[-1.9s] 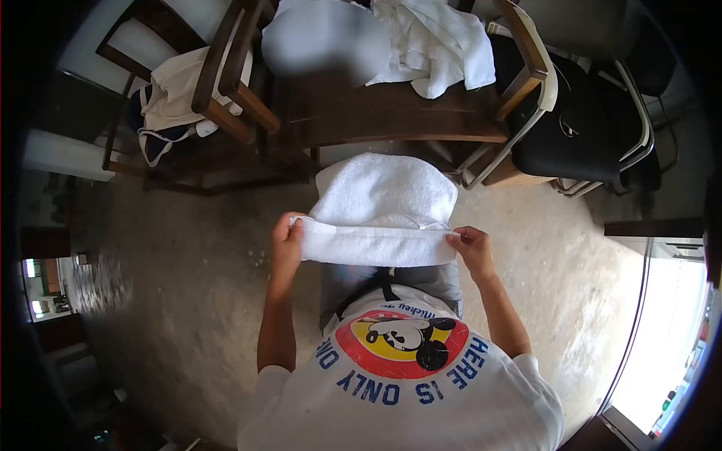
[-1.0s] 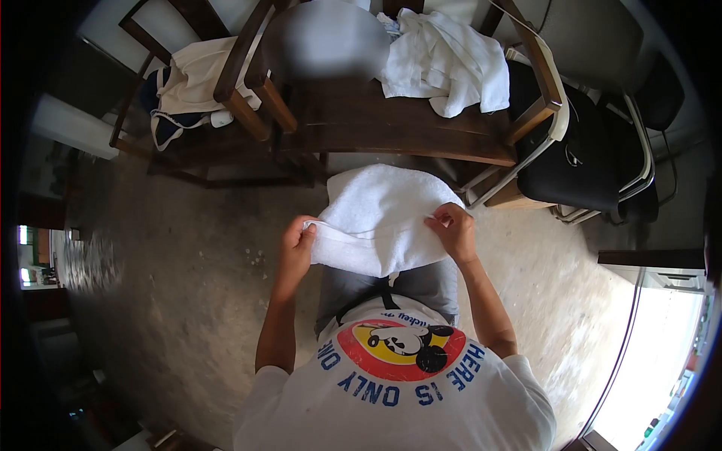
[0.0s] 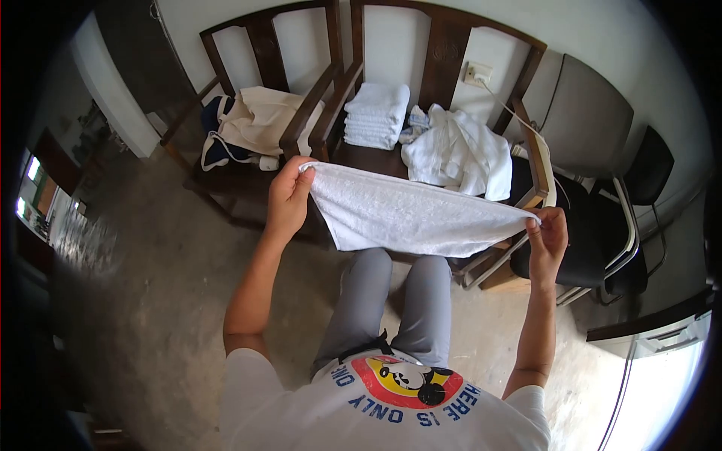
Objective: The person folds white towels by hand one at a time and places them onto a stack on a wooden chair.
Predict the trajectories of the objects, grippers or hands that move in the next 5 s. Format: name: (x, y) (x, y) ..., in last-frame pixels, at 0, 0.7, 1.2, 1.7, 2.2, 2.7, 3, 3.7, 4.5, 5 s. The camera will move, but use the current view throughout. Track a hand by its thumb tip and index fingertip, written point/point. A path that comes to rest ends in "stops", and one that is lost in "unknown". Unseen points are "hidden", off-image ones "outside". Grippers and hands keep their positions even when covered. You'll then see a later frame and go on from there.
white towel: (408, 214) (404, 207) (420, 188) (395, 301) (394, 307) (395, 287) (396, 283) stops
left hand: (311, 170)/(316, 167) (308, 141)/(317, 141) (321, 134)/(329, 132) (325, 328)/(334, 327) (318, 338)/(322, 339) (343, 252)/(345, 252) (345, 282)/(344, 258) (344, 281)/(343, 254) (367, 275)/(364, 252) (376, 279)/(369, 255)
right hand: (531, 217)/(538, 220) (518, 181)/(525, 185) (537, 176)/(540, 179) (457, 356)/(461, 351) (464, 359)/(465, 353) (462, 270)/(463, 271) (450, 295)/(454, 276) (451, 292)/(461, 267) (421, 288)/(432, 261) (416, 293)/(427, 268)

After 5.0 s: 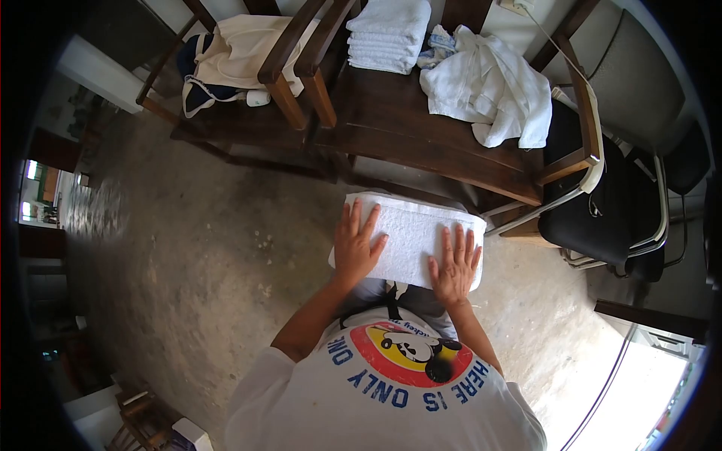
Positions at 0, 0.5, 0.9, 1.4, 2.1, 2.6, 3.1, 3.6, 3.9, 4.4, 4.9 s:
white towel: (410, 240) (410, 241) (408, 244) (424, 228) (409, 218) (410, 206) (414, 189) outside (397, 14) (391, 10) (384, 2)
left hand: (385, 238)/(377, 208) (354, 231)/(350, 226) (352, 236)/(358, 221) (415, 233)/(422, 216) (393, 211)/(410, 198) (377, 204)/(386, 187) (377, 195)/(383, 184) (383, 200)/(372, 184) (378, 196)/(369, 180) stops
right hand: (431, 257)/(448, 228) (466, 263)/(469, 259) (473, 268)/(470, 246) (415, 255)/(440, 210) (455, 221)/(454, 201) (430, 229)/(425, 211) (433, 208)/(427, 186) outside (411, 12)/(410, 15) (403, 9)/(405, 11) outside

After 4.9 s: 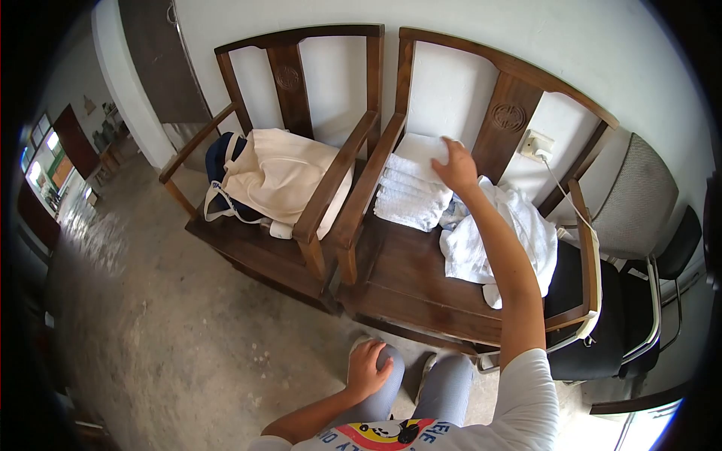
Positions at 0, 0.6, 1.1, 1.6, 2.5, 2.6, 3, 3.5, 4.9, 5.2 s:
white towel: (527, 237) (527, 237) (527, 237) (527, 237) (527, 237) (525, 237) (547, 238) (477, 349) (414, 388) (448, 347)
left hand: (389, 359)/(384, 345) (389, 359)/(384, 345) (389, 361)/(382, 347) (397, 362)/(391, 349) (415, 367)/(409, 359) (416, 367)/(409, 359) (416, 368)/(410, 360) (460, 381)/(481, 377) (319, 392)/(317, 377) (287, 307)/(289, 297)
right hand: (434, 160)/(444, 139) (418, 181)/(420, 169) (408, 197)/(402, 170) (447, 361)/(446, 347) (522, 271)/(534, 253) (521, 267)/(537, 250) (587, 253)/(611, 223) outside/(463, 428) outside (589, 413)/(595, 409)

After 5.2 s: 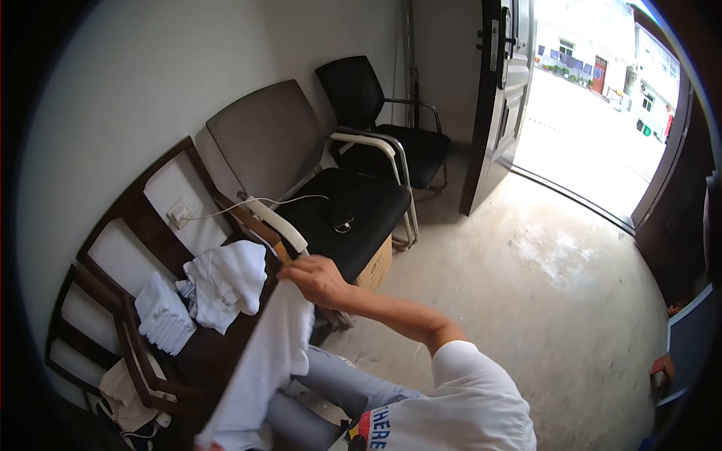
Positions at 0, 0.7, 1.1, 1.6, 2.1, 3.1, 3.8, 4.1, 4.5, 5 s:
white towel: (266, 359) (317, 389) (320, 384) (300, 405) (283, 388) (261, 409) (273, 405) (282, 404) (295, 420) (290, 443)
left hand: (207, 444)/(201, 439) (208, 411)/(210, 404) (212, 411)/(213, 405) (216, 424)/(215, 416) (270, 408)/(267, 399) (266, 410)/(261, 399) (271, 426)/(263, 417) (284, 434)/(279, 419) (319, 440)/(318, 425) outside
right hand: (299, 283)/(290, 279) (393, 358)/(394, 342) (412, 340)/(408, 337) (326, 377)/(322, 373) (278, 410)/(268, 405) (261, 401)/(260, 397) (319, 383)/(309, 382) (323, 341)/(317, 339) (258, 414)/(250, 412) (270, 417)/(261, 419)

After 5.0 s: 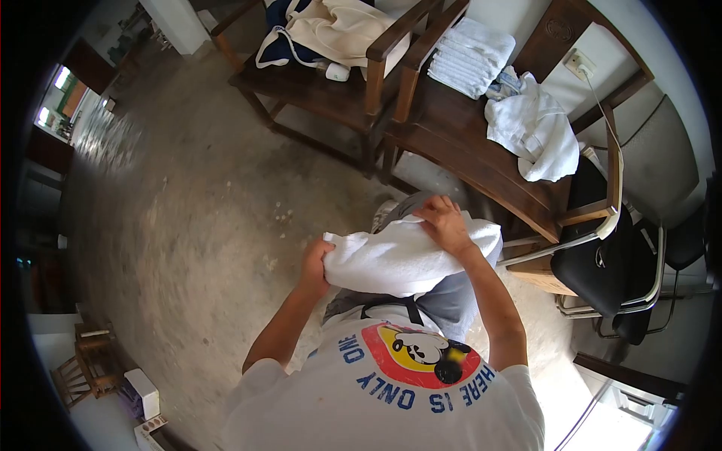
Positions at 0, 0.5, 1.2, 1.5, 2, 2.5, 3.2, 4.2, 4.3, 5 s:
white towel: (400, 257) (411, 268) (403, 266) (405, 267) (452, 226) (539, 194) (528, 173) (461, 250) (447, 257) (437, 269)
left hand: (330, 246)/(337, 240) (328, 248)/(336, 244) (335, 252)/(342, 247) (336, 249)/(342, 246) (342, 187)/(352, 168) (422, 71)/(427, 63) (417, 63)/(427, 67) (363, 247)/(379, 244) (354, 264)/(370, 262) (348, 293)/(355, 289)
right hand: (425, 224)/(420, 213) (455, 278)/(450, 273) (412, 239)/(411, 226) (414, 241)/(416, 230) (580, 233)/(594, 231) (634, 242)/(640, 236) (636, 209)/(639, 205) (523, 316)/(526, 309) (499, 329)/(500, 322) (484, 345)/(487, 339)

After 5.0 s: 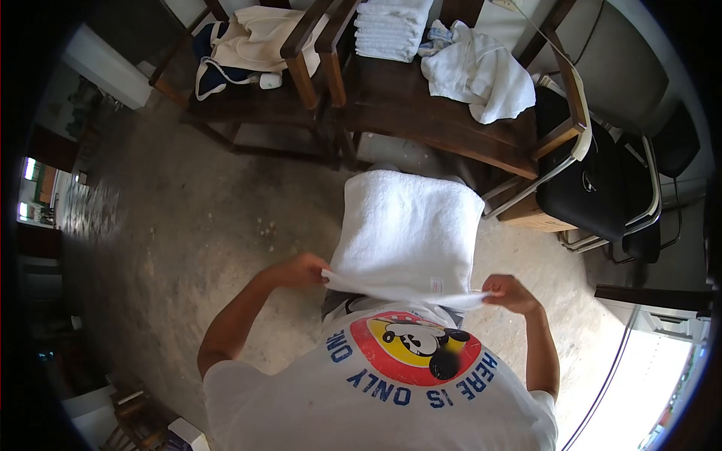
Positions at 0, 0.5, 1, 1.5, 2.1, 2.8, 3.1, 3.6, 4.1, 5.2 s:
white towel: (408, 237) (407, 215) (413, 208) (411, 208) (410, 211) (405, 213) (401, 213) (405, 215) (403, 219) (413, 215)
left hand: (327, 283)/(333, 278) (341, 182)/(344, 178) (349, 207)/(351, 180) (350, 205)/(350, 178) (346, 207)/(344, 185) (394, 209)/(389, 179) (384, 209)/(378, 179) (400, 244)/(403, 218) (367, 242)/(369, 217) (352, 194)/(356, 205)
right hand: (484, 302)/(485, 294) (479, 197)/(482, 190) (477, 218)/(481, 198) (476, 220)/(481, 199) (476, 223)/(482, 203) (427, 219)/(433, 190) (447, 225)/(454, 199) (407, 248)/(408, 218) (440, 248)/(440, 226) (471, 226)/(471, 217)

